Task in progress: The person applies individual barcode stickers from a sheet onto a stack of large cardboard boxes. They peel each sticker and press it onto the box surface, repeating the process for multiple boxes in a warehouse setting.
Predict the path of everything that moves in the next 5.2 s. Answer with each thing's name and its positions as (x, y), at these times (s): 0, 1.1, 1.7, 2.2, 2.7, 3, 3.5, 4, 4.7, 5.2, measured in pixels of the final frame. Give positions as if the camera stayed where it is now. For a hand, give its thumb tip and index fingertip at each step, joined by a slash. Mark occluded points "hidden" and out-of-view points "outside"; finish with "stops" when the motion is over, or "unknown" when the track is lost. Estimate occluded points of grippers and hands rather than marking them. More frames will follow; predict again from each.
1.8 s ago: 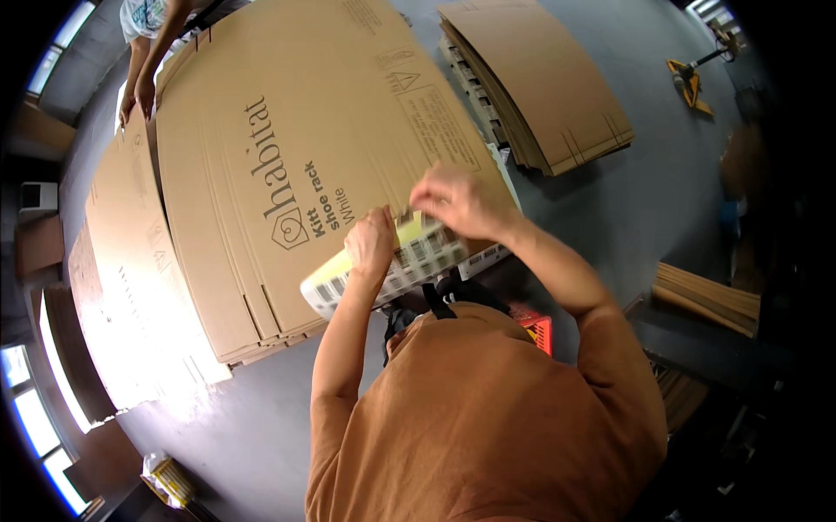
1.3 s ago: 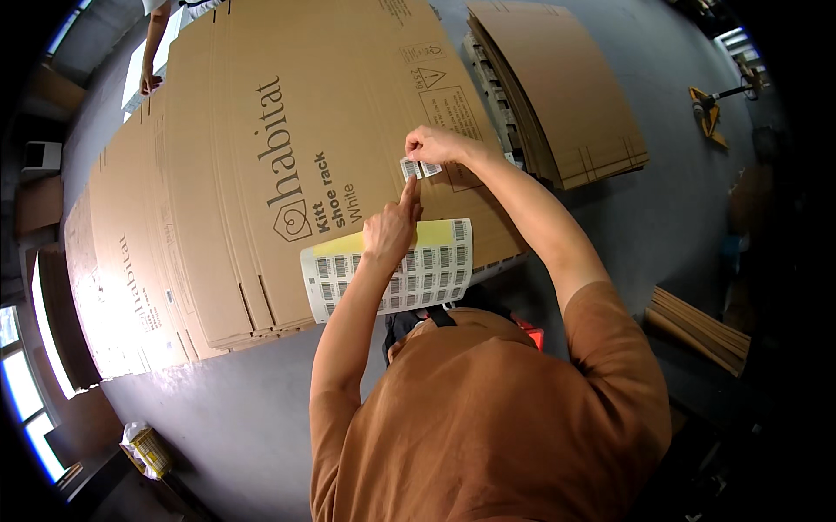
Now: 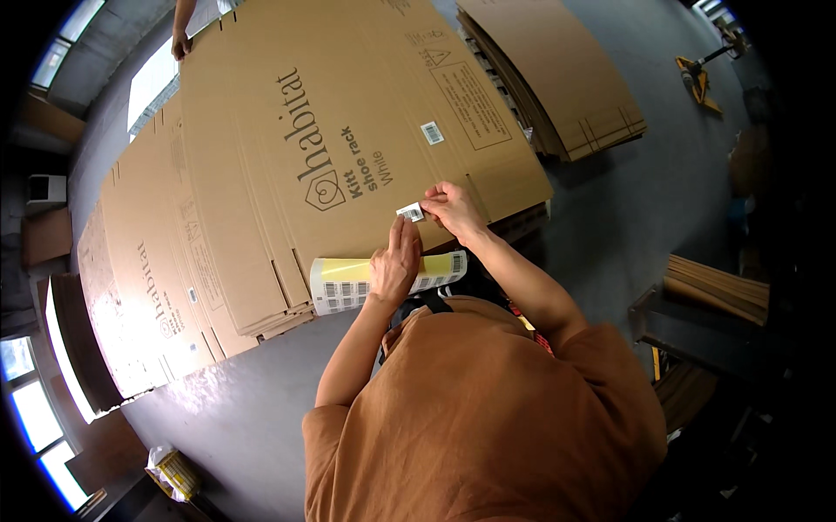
barcode sticker sheet with yellow backing: (388, 277) (383, 270) (412, 258) (409, 232) (418, 226) (406, 234) (417, 206) (439, 228) (471, 265) (467, 272)
white barcode sticker: (410, 213) (194, 351) stops
white barcode sticker: hidden (452, 232) (458, 205) (433, 130) stops
white barcode sticker: hidden hidden hidden hidden hidden hidden hidden hidden (434, 236) (446, 194)
left hand: (415, 244)/(408, 222) (398, 222)/(385, 237) (431, 206)/(423, 216) (452, 174)/(439, 153) (457, 161)/(433, 139) (432, 168)/(424, 162) (331, 213)/(307, 203) (366, 239)/(361, 221) (421, 227)/(421, 236) (411, 233)/(409, 244)
right hand: (424, 204)/(427, 197) (451, 241)/(445, 226) (457, 206)/(458, 198) (429, 124)/(431, 122) (423, 131)/(429, 115) (431, 130)/(439, 101) (469, 177)/(462, 143) (512, 203)/(509, 193) (442, 232)/(445, 223) (456, 198)/(456, 203)

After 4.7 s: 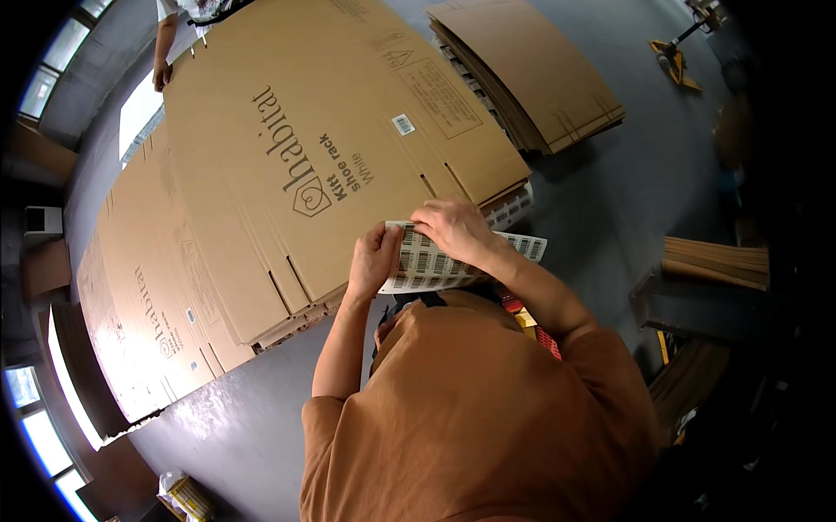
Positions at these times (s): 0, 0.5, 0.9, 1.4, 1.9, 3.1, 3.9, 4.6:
barcode sticker sheet with yellow backing: (451, 258) (450, 268) (447, 270) (460, 274) (484, 253) (467, 219) (464, 224) (433, 262)
white barcode sticker: (409, 232) (417, 190) (389, 209) (391, 205) (294, 259) stops
white barcode sticker: hidden (448, 216) (412, 223) (427, 204) (463, 183) (396, 77) (404, 50) (381, 215)
white barcode sticker: hidden hidden hidden hidden hidden (400, 143) (187, 286) (187, 286)
left hand: (397, 226)/(399, 236) (391, 234)/(390, 246) (403, 240)/(398, 232) (410, 231)/(404, 230) (407, 212)/(415, 224) (413, 190)/(408, 187) (420, 183)/(416, 174) (407, 258)/(404, 252)
right hand: (418, 228)/(419, 219) (428, 194)/(430, 200) (400, 206)/(404, 210) (426, 188)/(432, 182) (467, 224)/(470, 213) (399, 135)/(399, 131) (401, 110)/(406, 85) (396, 208)/(397, 208)

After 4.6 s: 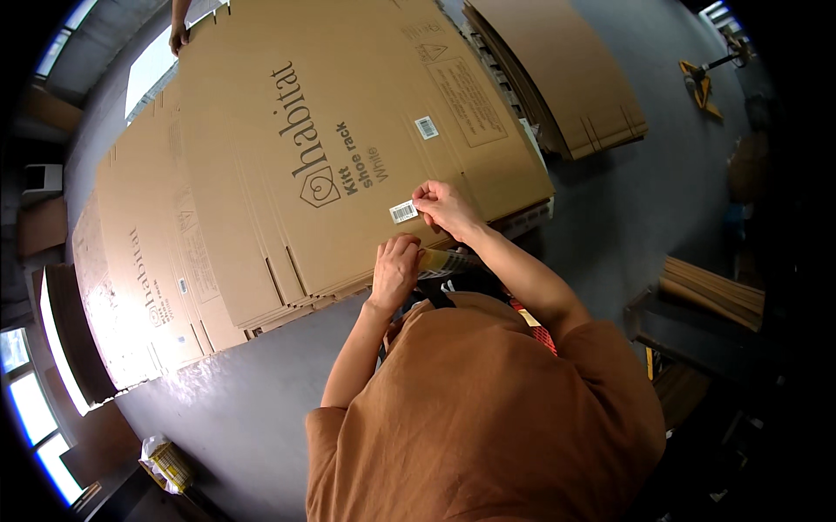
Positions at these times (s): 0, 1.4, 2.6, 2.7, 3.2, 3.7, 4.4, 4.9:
barcode sticker sheet with yellow backing: (447, 261) (429, 239) (450, 195) (449, 209) (454, 207) (453, 225) (417, 268) (426, 262)
white barcode sticker: (404, 211) (184, 337) stops
white barcode sticker: hidden hidden (430, 189) (426, 164) (426, 139) (180, 274) stops
white barcode sticker: hidden hidden hidden (457, 146) (454, 118) (446, 98) (413, 213) (185, 341)
left hand: (420, 254)/(419, 247) (374, 221)/(362, 203) (407, 170)/(403, 168) (406, 177)/(402, 172) (427, 170)/(431, 145) (428, 183)/(431, 161) (413, 241)/(408, 220) (410, 229)/(405, 220)
right hand: (415, 201)/(416, 200) (459, 231)/(459, 220) (434, 169)/(435, 161) (434, 140)/(435, 138) (424, 123)/(428, 123) (430, 117)/(440, 99) (417, 207)/(425, 201) (443, 219)/(446, 207)

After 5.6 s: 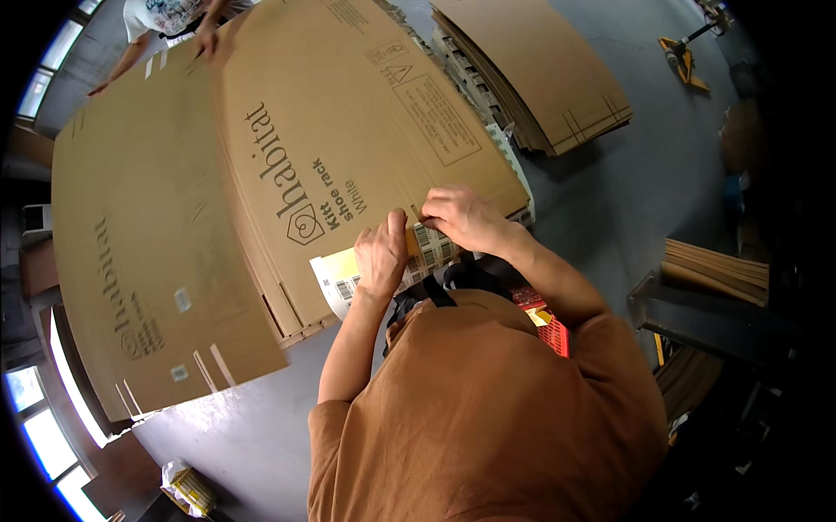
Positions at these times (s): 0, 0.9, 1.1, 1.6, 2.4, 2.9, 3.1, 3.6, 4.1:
barcode sticker sheet with yellow backing: (385, 268) (406, 245) (408, 243) (414, 237) (380, 299) (383, 297) (380, 294) (382, 281) (404, 265)
white barcode sticker: (422, 235) (403, 160) stops
white barcode sticker: hidden (422, 154) (419, 154) (423, 146) (388, 239) (387, 238) (179, 375) stops
left hand: (398, 226)/(398, 220) (399, 201)/(401, 192) (399, 199)/(398, 182) (419, 190)/(412, 166) (386, 265)/(379, 256) (387, 256)/(380, 244) (375, 257)/(371, 252) (401, 235)/(401, 224) (402, 207)/(396, 210)
right hand: (429, 223)/(427, 215) (401, 149)/(403, 149) (401, 150)/(404, 150) (404, 141)/(405, 130) (397, 226)/(404, 213) (407, 218)/(416, 205) (434, 255)/(429, 242) (438, 238)/(435, 226) (437, 207)/(432, 204)

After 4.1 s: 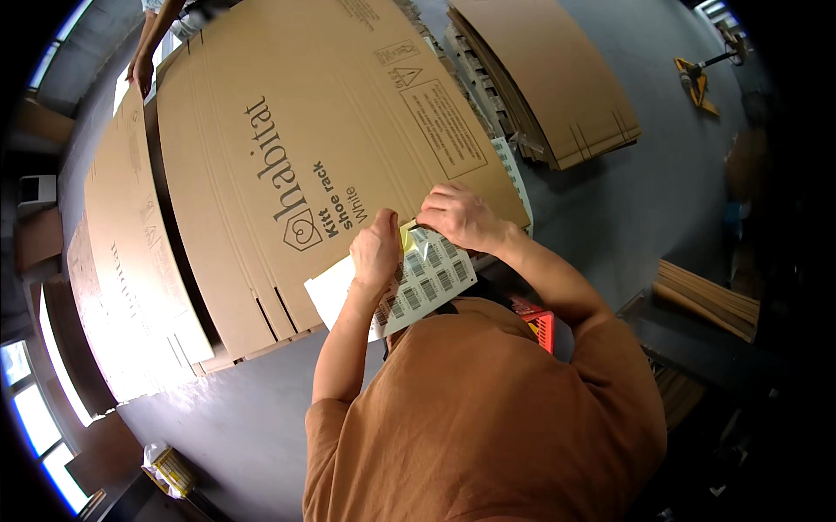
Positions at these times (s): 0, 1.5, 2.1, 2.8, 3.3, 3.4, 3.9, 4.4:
barcode sticker sheet with yellow backing: (392, 279) (355, 323) (352, 317) (359, 302) (446, 276) (448, 274) (436, 276) (451, 264)
white barcode sticker: (422, 230) (401, 160) stops
white barcode sticker: hidden (386, 253) (384, 255) (308, 312) (246, 361) (246, 361) (246, 361) hidden
flattened Habitat cardboard box: (327, 163) (327, 163) (327, 163) (309, 199) (184, 260) (186, 273) (143, 258) (143, 258)
left hand: (394, 218)/(388, 220) (381, 288)/(377, 277) (392, 275)/(383, 251) (336, 242)/(335, 236) (315, 281)/(283, 266) (316, 296)/(282, 276) (361, 300)/(329, 244) (381, 273)/(378, 261)
right hand: (430, 223)/(426, 220) (402, 240)/(410, 219) (397, 239)/(408, 218) (410, 278)/(394, 244) (527, 251)/(529, 213) (535, 251)/(538, 213) (530, 261)/(531, 224) (535, 258)/(532, 238)

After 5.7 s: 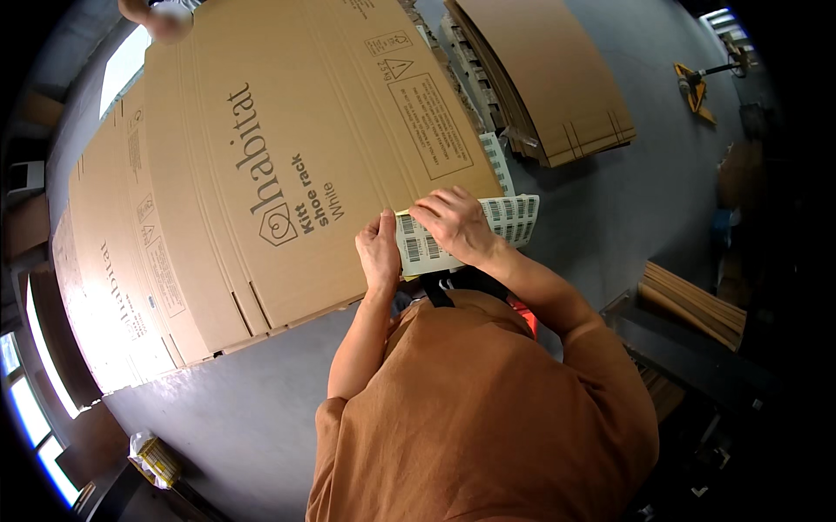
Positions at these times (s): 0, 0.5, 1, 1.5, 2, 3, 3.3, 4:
barcode sticker sheet with yellow backing: (464, 232) (460, 219) (463, 250) (460, 248) (445, 286) (421, 301) (422, 284) (438, 280)
white barcode sticker: (406, 223) (399, 215) (390, 163) stops
white barcode sticker: hidden hidden (419, 160) (414, 168) (387, 169) (363, 248) (360, 251) hidden
left hand: (386, 209)/(397, 232) (377, 210)/(385, 232) (408, 217)/(400, 214) (407, 205)/(399, 201) (390, 266)/(386, 262) (371, 273)/(366, 270) (345, 265)/(350, 270) (374, 262)/(372, 260)
right hand: (429, 219)/(419, 210) (409, 204)/(410, 203) (391, 152)/(391, 152) (390, 155)/(392, 154) (394, 160)/(398, 139) (382, 222)/(396, 208) (414, 276)/(414, 258) (437, 256)/(439, 249)

